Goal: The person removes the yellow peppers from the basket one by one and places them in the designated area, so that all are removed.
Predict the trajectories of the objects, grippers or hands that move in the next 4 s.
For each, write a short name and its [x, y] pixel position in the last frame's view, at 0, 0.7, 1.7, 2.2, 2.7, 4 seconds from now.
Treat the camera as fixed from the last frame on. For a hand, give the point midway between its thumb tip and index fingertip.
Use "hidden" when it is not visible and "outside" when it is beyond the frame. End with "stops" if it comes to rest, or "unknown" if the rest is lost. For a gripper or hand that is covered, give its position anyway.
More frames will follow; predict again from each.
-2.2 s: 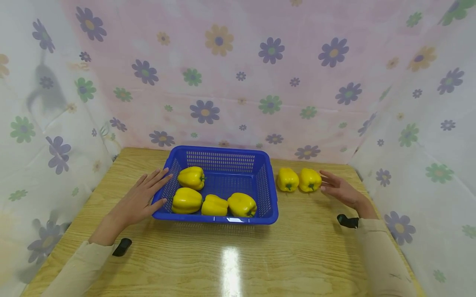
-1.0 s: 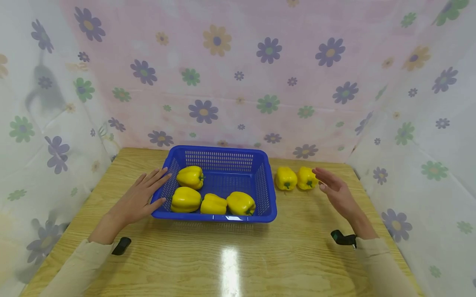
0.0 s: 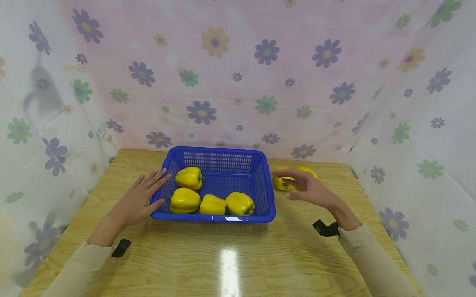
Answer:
right hand: [285, 184] [245, 172] [211, 170] [205, 169] [203, 170] [199, 181]

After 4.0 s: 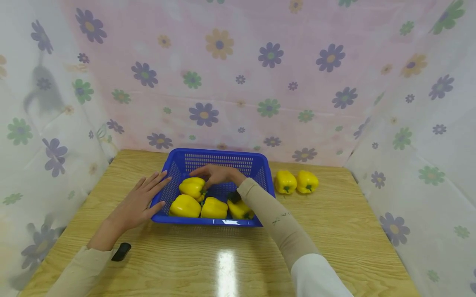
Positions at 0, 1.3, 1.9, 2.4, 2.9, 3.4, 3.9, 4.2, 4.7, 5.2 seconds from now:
yellow bell pepper: [193, 188] [199, 189] [202, 188] [207, 185] [210, 171] [216, 164] [229, 160] [236, 162] [251, 162] [267, 164]
right hand: [199, 183] [203, 188] [208, 188] [209, 182] [214, 169] [221, 161] [234, 157] [241, 159] [257, 159] [274, 162]

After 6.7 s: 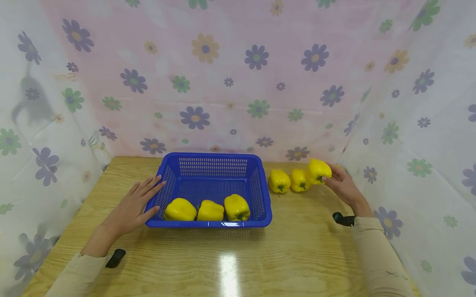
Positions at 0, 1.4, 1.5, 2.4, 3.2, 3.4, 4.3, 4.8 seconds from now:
yellow bell pepper: [319, 172] [322, 183] stops
right hand: [330, 170] [332, 181] [332, 181] [330, 181] [340, 168] [338, 164] [278, 165] [252, 161]

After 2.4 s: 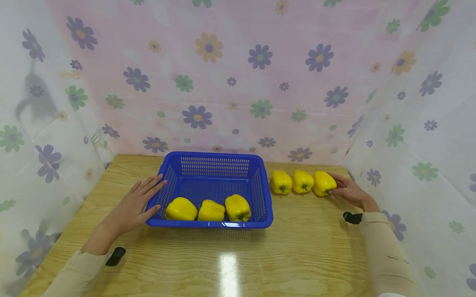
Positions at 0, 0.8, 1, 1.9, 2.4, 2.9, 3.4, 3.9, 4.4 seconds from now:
right hand: [333, 183] [344, 170] [341, 166] [280, 166] [253, 162] [236, 173] [239, 197] [242, 203] [237, 197]

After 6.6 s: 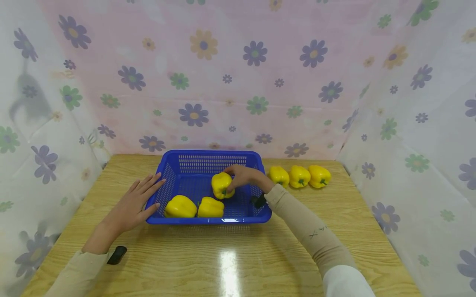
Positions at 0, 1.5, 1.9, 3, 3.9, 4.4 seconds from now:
yellow bell pepper: [222, 186] [268, 173] [280, 181] [288, 207] [286, 203] [285, 203]
right hand: [228, 184] [271, 172] [284, 179] [294, 205] [292, 201] [292, 201]

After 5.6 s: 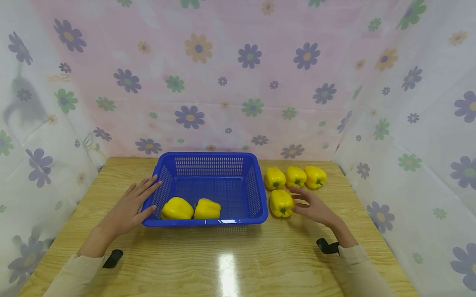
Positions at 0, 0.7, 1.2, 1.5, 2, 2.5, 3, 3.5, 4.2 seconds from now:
yellow bell pepper: [207, 209] [207, 209] [207, 209] [207, 209] [207, 209] [207, 209] [207, 206] [205, 204] [203, 200]
right hand: [296, 198] [292, 171] [236, 165] [218, 183] [207, 205] [208, 208] [210, 200] [212, 198] [207, 195]

